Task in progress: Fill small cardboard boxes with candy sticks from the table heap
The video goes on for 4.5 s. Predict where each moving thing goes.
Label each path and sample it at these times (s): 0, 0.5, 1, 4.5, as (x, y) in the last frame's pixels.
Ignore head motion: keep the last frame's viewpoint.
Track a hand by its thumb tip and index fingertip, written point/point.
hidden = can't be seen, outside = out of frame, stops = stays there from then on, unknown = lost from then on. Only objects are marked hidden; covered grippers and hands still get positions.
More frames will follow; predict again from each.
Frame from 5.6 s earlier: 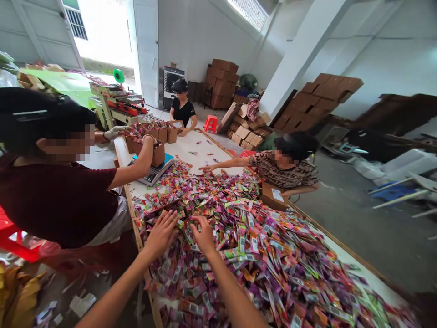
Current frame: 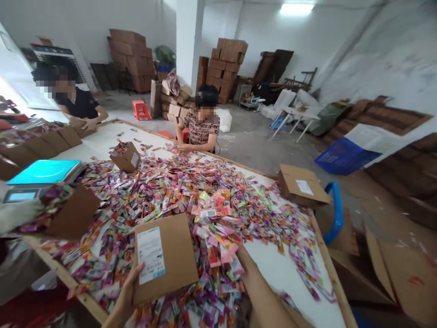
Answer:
small cardboard box with white label: (164, 257) (137, 249) (112, 242) (81, 233)
handful of colorful candy sticks: hidden hidden (104, 231) (87, 218)

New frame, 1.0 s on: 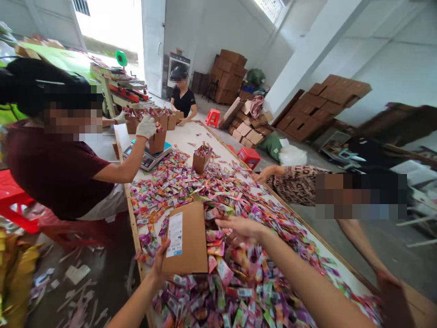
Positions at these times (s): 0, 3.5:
small cardboard box with white label: (184, 239) (164, 211)
handful of colorful candy sticks: (213, 244) (175, 202)
left hand: (172, 241)/(181, 240) (151, 203)/(157, 208)
right hand: (216, 218)/(216, 216) (182, 208)/(182, 197)

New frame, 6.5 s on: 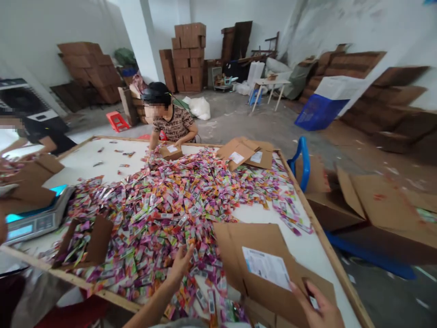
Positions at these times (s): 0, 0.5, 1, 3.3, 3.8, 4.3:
small cardboard box with white label: (266, 272) (201, 278) (196, 305) hidden hidden (174, 243)
handful of purple and pink candy sticks: hidden hidden hidden (214, 201) (214, 209) (187, 208)
left hand: (189, 244)/(191, 245) (170, 256)/(173, 242) (177, 291)/(178, 267) unknown

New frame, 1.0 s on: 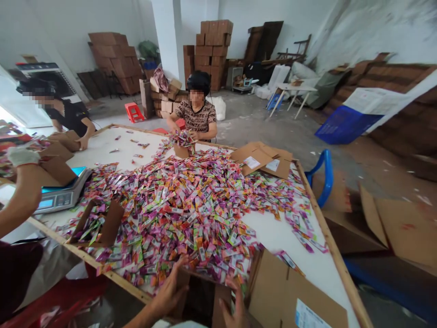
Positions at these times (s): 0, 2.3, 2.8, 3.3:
small cardboard box with white label: (203, 301) hidden hidden (184, 237)
handful of purple and pink candy sticks: hidden (225, 203) (228, 210) (203, 206)
right hand: (227, 298)/(224, 286) (228, 205)/(228, 197) (229, 201)/(219, 205) (199, 214)/(199, 206)

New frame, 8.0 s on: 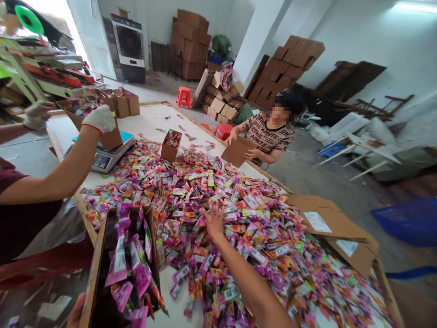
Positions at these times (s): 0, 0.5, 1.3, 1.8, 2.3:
small cardboard box with white label: (123, 269) (140, 253) (174, 232) (160, 234) (164, 235)
handful of purple and pink candy sticks: (131, 260) (151, 245) hidden hidden hidden
handful of colorful candy sticks: (213, 208) (212, 196) (214, 221) (198, 230) (190, 236)
left hand: (98, 296)/(107, 284) (119, 273)/(122, 266) (157, 244)/(168, 235) (147, 251)/(154, 240) (151, 251)/(160, 241)
right hand: (207, 220)/(202, 207) (206, 209)/(205, 199) (214, 222)/(214, 224) (214, 204)/(213, 196) (192, 234)/(190, 220)

